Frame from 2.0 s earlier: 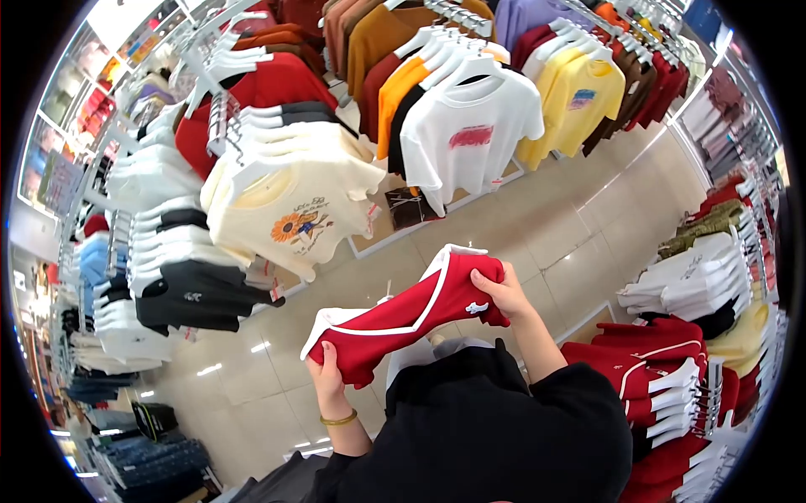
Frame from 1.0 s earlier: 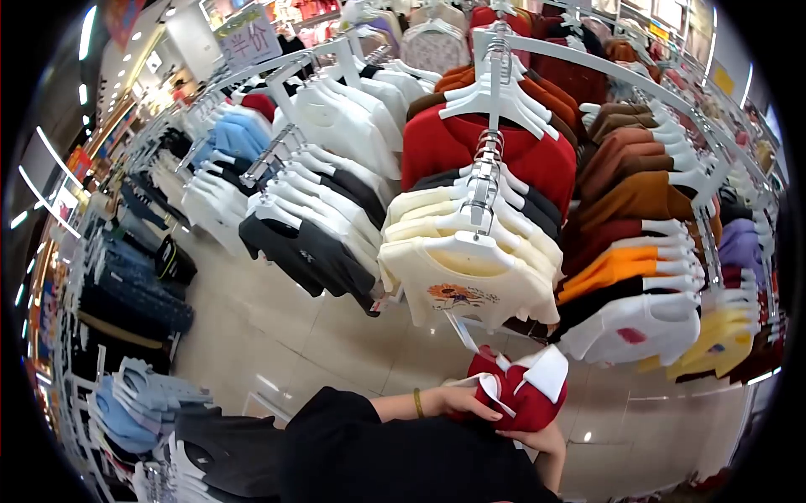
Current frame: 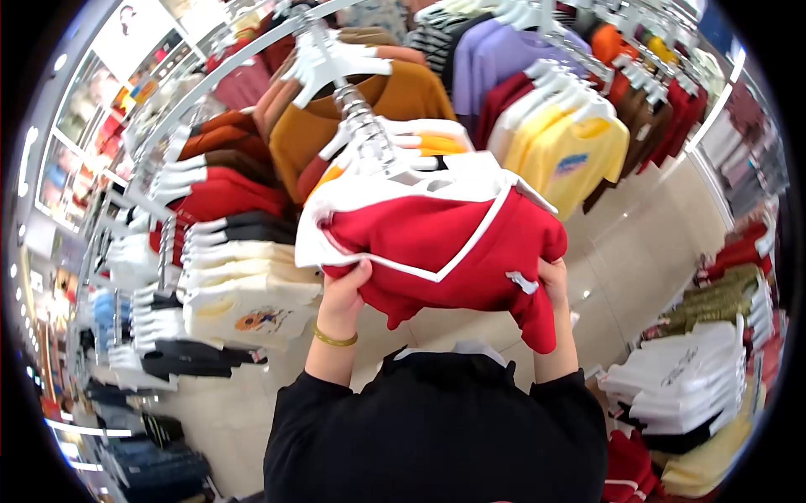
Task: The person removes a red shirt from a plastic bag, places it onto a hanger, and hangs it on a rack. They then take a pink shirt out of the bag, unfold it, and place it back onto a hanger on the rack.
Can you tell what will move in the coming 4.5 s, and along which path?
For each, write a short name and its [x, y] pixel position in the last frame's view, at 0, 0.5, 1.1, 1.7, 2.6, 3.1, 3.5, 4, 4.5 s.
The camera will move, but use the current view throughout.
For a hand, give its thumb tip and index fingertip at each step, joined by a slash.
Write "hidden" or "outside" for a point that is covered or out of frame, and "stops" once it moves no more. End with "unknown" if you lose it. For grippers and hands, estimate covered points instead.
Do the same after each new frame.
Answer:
red shirt with white collar: [435, 251] [238, 362] [204, 415] [161, 417] [132, 423] [116, 396] [110, 370] [106, 344] [105, 300]
left hand: [365, 261]/[351, 225] [219, 406]/[213, 356] [223, 425]/[214, 419] [183, 440]/[179, 436] [127, 424]/[127, 426] [113, 401]/[112, 401] [107, 373]/[106, 368] [104, 341]/[103, 337] [102, 302]/[102, 300]
right hand: [529, 254]/[523, 226] [289, 350]/[271, 317] [183, 410]/[181, 398] [139, 403]/[141, 396] [133, 420]/[139, 419] [117, 394]/[119, 393] [110, 362]/[112, 364] [107, 347]/[109, 346] [106, 296]/[109, 297]

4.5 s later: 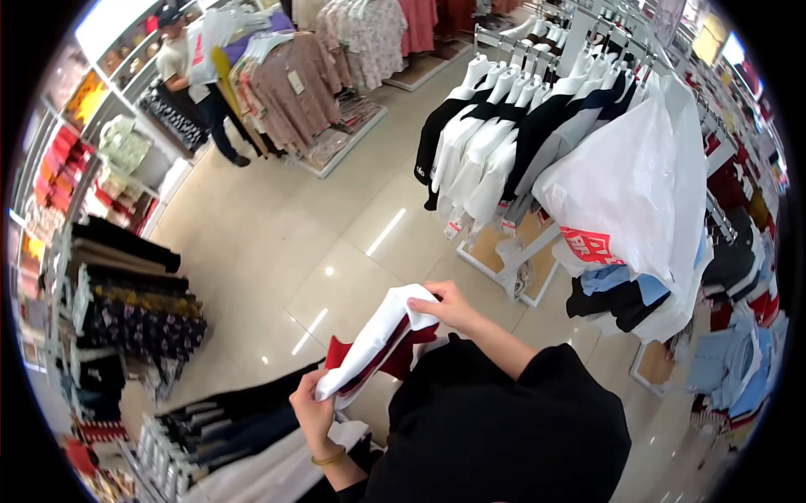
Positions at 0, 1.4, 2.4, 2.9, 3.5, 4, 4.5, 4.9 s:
red shirt with white collar: [380, 343] [320, 95] [385, 19] [415, 32] [468, 32] [482, 42] [494, 35] [493, 39]
left hand: [333, 384]/[327, 374] [278, 80]/[302, 79] [383, 4]/[394, 8] [418, 9]/[429, 15] [476, 23]/[489, 32] [493, 30]/[498, 41] [499, 27]/[507, 38] [500, 30]/[506, 41]
right hand: [410, 303]/[411, 301] [373, 99]/[369, 102] [391, 35]/[403, 39] [431, 78]/[437, 78] [503, 66]/[512, 65] [567, 41]/[574, 43] [596, 77]/[620, 69] [620, 93]/[641, 84]

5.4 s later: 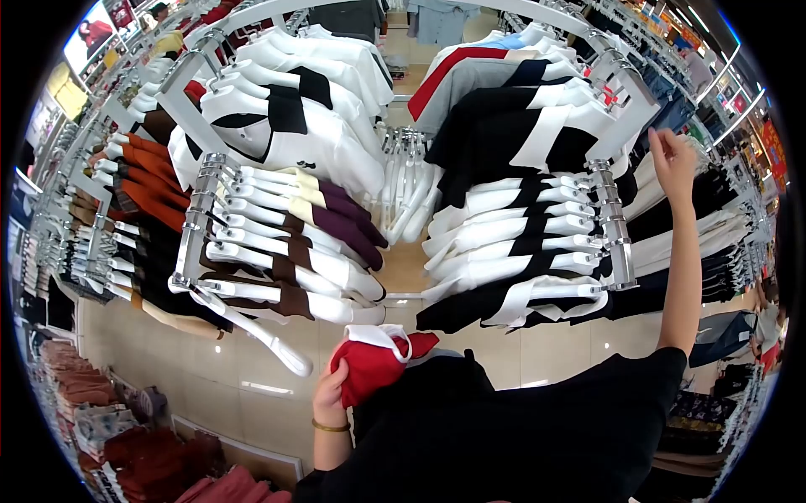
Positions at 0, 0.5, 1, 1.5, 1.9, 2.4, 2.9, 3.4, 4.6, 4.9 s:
red shirt with white collar: [379, 370] [395, 370] [384, 389] [369, 414] [374, 429] [370, 455] [284, 483] [235, 498] [191, 468] [212, 477]
white plastic hanger: [227, 312] [227, 312] [227, 312] [226, 294] [293, 345] [329, 418] [253, 424] [222, 472] [249, 485] [279, 473]
right hand: [650, 136]/[652, 139] [622, 181]/[631, 160] [422, 351]/[415, 343] [258, 344]/[261, 327] [311, 373]/[310, 357] [370, 451]/[333, 439] [287, 472]/[271, 457] outside/[221, 492] [268, 493]/[231, 484] [264, 490]/[241, 479]

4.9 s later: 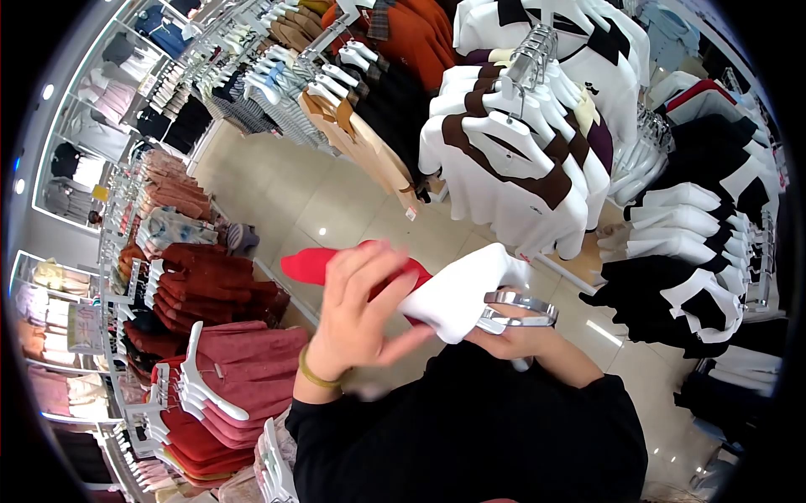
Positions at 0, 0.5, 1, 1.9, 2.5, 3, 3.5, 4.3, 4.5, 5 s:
red shirt with white collar: [422, 283] [422, 291] [422, 290] [455, 291] [458, 239] [510, 244] [644, 281] [700, 223] [678, 186] [598, 79]
white plastic hanger: [491, 321] [487, 306] [405, 268] [454, 271] [497, 196] [503, 238] [691, 264] [729, 147] [687, 99] [587, 12]
left hand: [422, 318]/[410, 284] [390, 288]/[382, 277] [340, 296]/[325, 289] [394, 285]/[387, 279] [371, 263]/[326, 225] [410, 243]/[404, 229] [571, 180]/[583, 152] [594, 121]/[574, 103] [587, 128]/[571, 109] [582, 134]/[569, 113]
right hand: [460, 334]/[452, 305] [492, 271]/[481, 247] [528, 245]/[510, 229] [491, 282]/[491, 256] [543, 225]/[540, 197] [569, 266]/[568, 239] [697, 330]/[710, 318] [752, 257]/[762, 249] [729, 196]/[740, 188] [635, 67]/[645, 64]

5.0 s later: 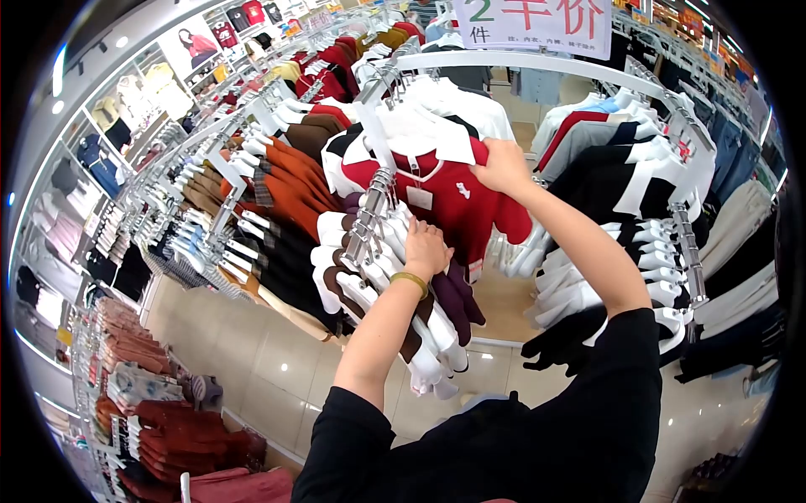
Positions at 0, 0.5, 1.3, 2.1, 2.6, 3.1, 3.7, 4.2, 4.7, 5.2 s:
red shirt with white collar: [443, 199] [435, 196] [406, 183] [398, 181] [441, 195] stops
white plastic hanger: [409, 140] [396, 160] [388, 159] [403, 156] [398, 158] [398, 158] hidden hidden hidden hidden
left hand: [451, 250]/[435, 233] [464, 267]/[448, 235] [311, 211]/[299, 197] [357, 192]/[354, 184] [332, 212]/[324, 203] [303, 366]/[305, 354] unknown
right hand: [476, 167]/[487, 155] [474, 173]/[469, 156] [465, 191]/[465, 170] [442, 210]/[454, 205] [526, 276]/[525, 285] [480, 452]/[477, 450] [531, 484]/[528, 483] [569, 487]/[565, 488] [639, 444]/[635, 447] [698, 389]/[697, 389]

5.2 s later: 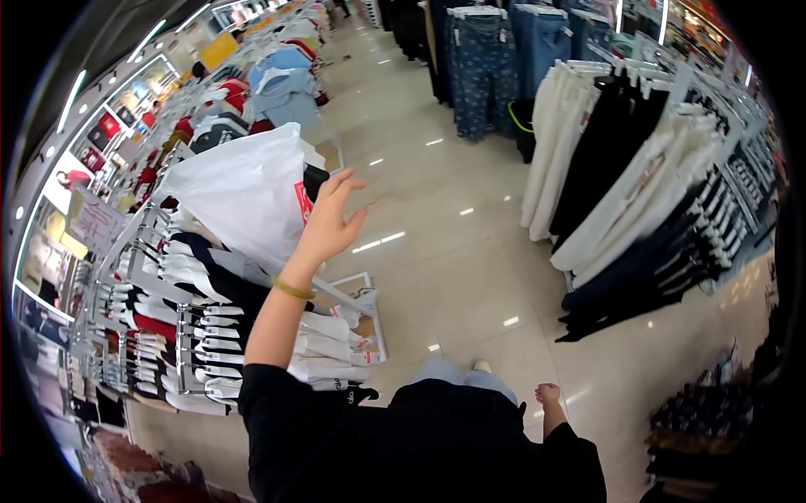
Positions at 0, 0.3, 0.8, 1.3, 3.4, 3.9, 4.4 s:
white plastic bag with red logo: [246, 195] [246, 195] [246, 195] [232, 201] [249, 133] stops
pink floral shirt: hidden hidden hidden [242, 199] hidden [220, 105] [182, 122]
left hand: [360, 209]/[361, 186] [292, 198]/[291, 173] [169, 87]/[179, 60] [233, 219]/[231, 217] unknown
right hand: [539, 386]/[538, 385] [518, 335]/[517, 337] [322, 160]/[318, 156] [277, 176]/[257, 177] unknown

